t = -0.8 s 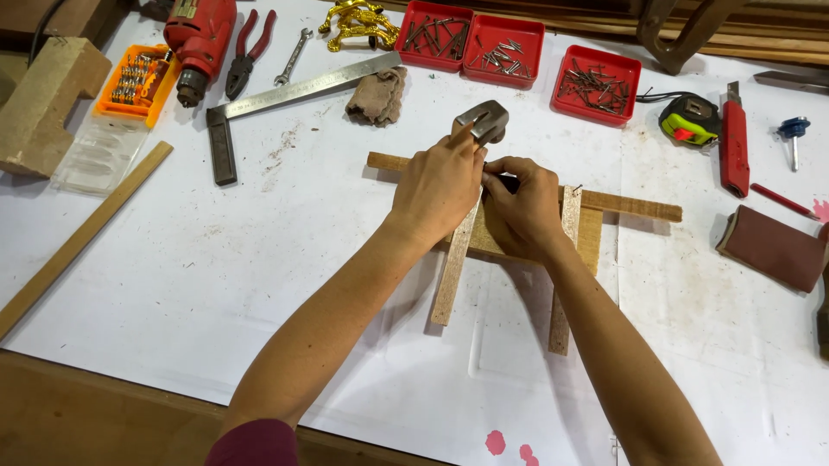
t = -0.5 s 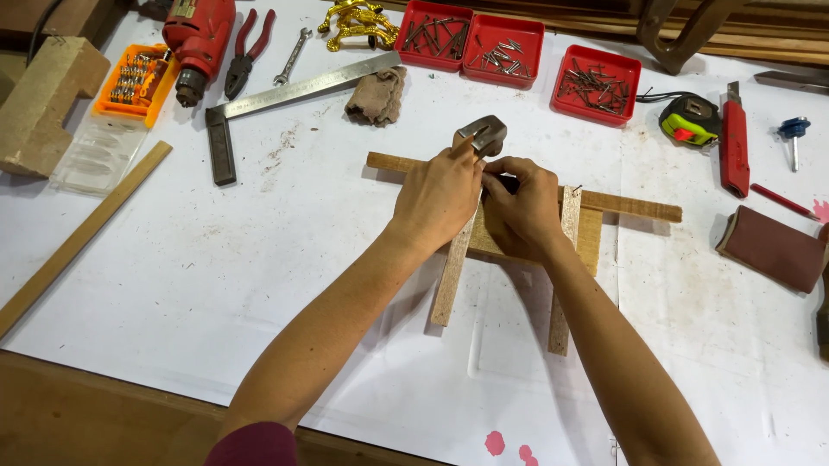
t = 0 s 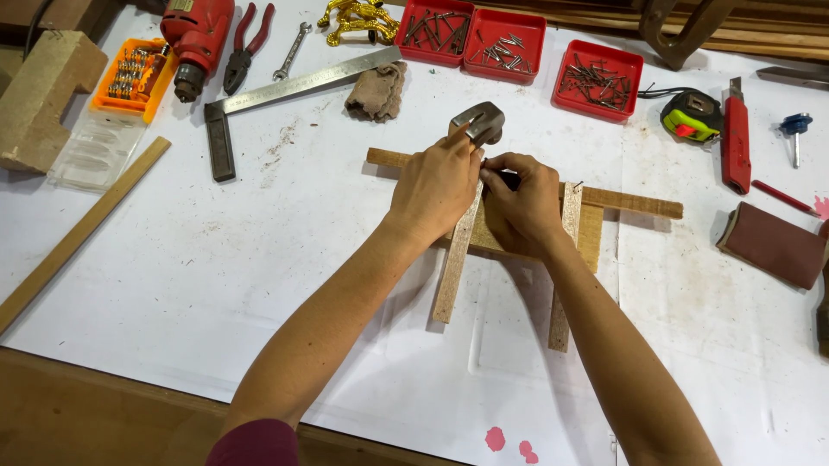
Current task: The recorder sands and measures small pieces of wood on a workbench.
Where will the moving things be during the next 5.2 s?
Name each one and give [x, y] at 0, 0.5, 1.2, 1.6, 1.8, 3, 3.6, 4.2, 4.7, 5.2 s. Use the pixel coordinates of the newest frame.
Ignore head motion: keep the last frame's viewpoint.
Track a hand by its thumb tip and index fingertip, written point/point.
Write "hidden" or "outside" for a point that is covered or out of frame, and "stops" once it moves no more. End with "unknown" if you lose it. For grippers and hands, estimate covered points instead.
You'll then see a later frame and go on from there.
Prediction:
claw hammer with wooden handle: [456, 142] [459, 162] [544, 222] [692, 232] [775, 231] outside outside outside stops
left hand: [477, 152]/[464, 157] [477, 171]/[463, 164] [617, 218]/[629, 171] [776, 240]/[820, 213] outside outside outside outside outside outside
right hand: [484, 173]/[487, 166] [491, 173]/[493, 154] [644, 218]/[715, 165] [793, 282]/outside outside outside outside outside outside outside

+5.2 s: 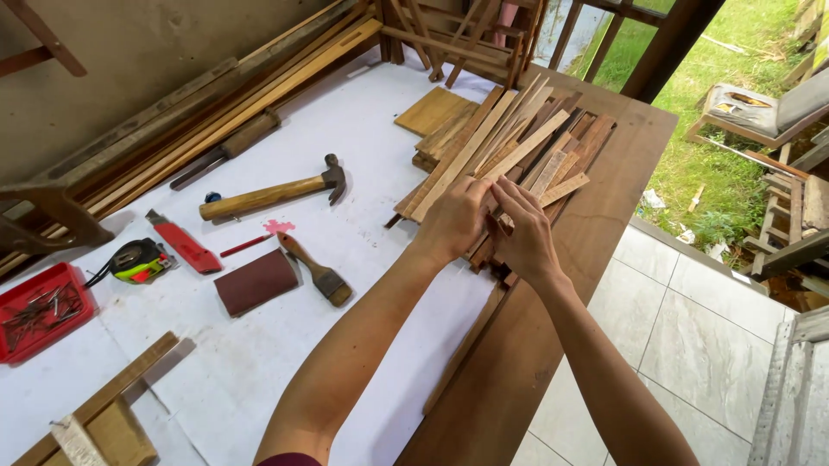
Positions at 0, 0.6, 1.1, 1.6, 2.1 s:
short pale wood strip: [547, 175] [550, 170] [516, 140] [508, 147] [508, 147]
short light-brown wood strip: [557, 193] [557, 193] [557, 193] [530, 156] [508, 158]
left hand: [483, 202]/[489, 180] [534, 210]/[533, 179] [504, 170]/[500, 170] [521, 196]/[516, 186] [484, 176]/[483, 170]
right hand: [489, 220]/[492, 181] [551, 191]/[541, 172] [548, 201]/[536, 187] [544, 193]/[543, 172] [525, 186]/[518, 174]

